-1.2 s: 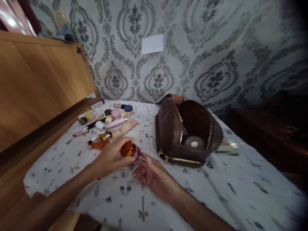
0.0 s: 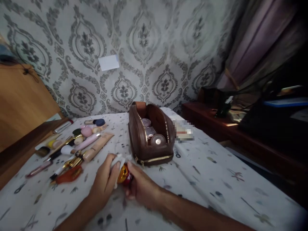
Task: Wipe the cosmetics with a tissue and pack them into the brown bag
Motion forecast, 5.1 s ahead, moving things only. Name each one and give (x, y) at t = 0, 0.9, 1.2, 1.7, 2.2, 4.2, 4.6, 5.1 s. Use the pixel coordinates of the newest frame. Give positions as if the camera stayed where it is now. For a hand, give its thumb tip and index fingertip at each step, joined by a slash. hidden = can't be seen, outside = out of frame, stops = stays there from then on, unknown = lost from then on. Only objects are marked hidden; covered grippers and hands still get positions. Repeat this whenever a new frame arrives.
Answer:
white tissue: (118, 164) (119, 169) (113, 167) (112, 176) (116, 170) hidden (119, 183) (104, 187)
red jar with gold lid: (125, 175) (120, 171) (115, 175) (116, 172) (122, 164) (120, 173) (120, 175) (112, 178)
left hand: (118, 162)/(120, 166) (116, 170)/(120, 165) (112, 161)/(113, 166) (112, 158)/(112, 165) (121, 173)/(118, 159) unknown
right hand: (127, 160)/(121, 169) (117, 179)/(122, 153) (115, 185)/(117, 160) (115, 181)/(120, 162) (125, 164)/(124, 157) (115, 185)/(123, 164) (116, 190)/(116, 168) (115, 188)/(115, 169)

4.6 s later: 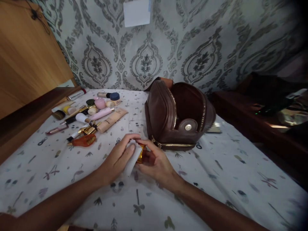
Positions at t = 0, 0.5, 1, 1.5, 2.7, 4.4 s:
white tissue: (132, 158) (117, 159) (126, 152) (126, 153) (131, 146) hidden
red jar with gold lid: (140, 153) (134, 155) (137, 152) (139, 146) (143, 147) (176, 117)
left hand: (134, 143)/(141, 139) (131, 134)/(125, 143) (130, 134)/(134, 142) (130, 136)/(133, 146) (134, 150)/(136, 136) unknown
right hand: (133, 165)/(133, 144) (135, 164)/(133, 145) (139, 156)/(136, 144) (140, 151)/(143, 140) (152, 135)/(139, 153) (182, 119)/(173, 115)

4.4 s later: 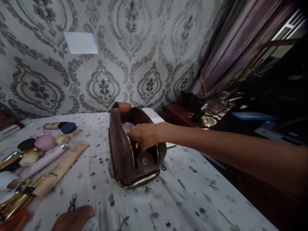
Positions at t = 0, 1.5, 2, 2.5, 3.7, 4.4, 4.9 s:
white tissue: hidden (91, 227) (82, 220) (67, 196) hidden (47, 208) (54, 192)
red jar with gold lid: (137, 145) (136, 151) stops
round pink jar: (45, 142) (45, 142) (45, 142) (45, 142) (46, 141) (69, 192) (82, 179)
right hand: (141, 150)/(133, 145) (137, 118)/(122, 120) outside unknown

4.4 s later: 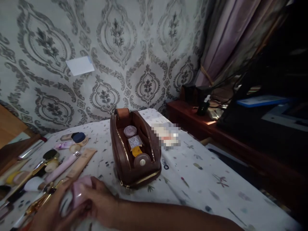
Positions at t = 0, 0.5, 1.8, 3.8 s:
white tissue: (66, 203) (69, 190) (67, 201) hidden
round pink jar: (82, 191) (91, 180) (84, 190) (79, 205)
left hand: (80, 198)/(76, 178) (58, 192)/(66, 178) (57, 196)/(68, 185) unknown
right hand: (81, 186)/(78, 185) (98, 164)/(83, 187) (70, 215)/(85, 184) outside/(73, 193)

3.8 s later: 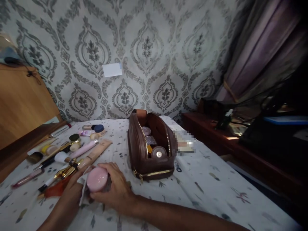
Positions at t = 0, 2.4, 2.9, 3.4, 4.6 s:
white tissue: hidden (96, 194) (96, 192) (96, 191) (94, 178)
round pink jar: (98, 180) hidden hidden hidden (149, 130)
right hand: (89, 200)/(96, 167) (139, 129)/(139, 125) unknown

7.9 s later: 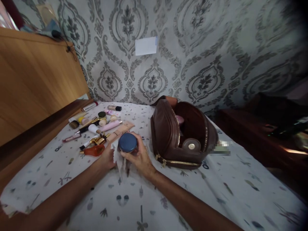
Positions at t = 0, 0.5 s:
right hand: (121, 152)/(128, 133) (125, 146)/(128, 133)

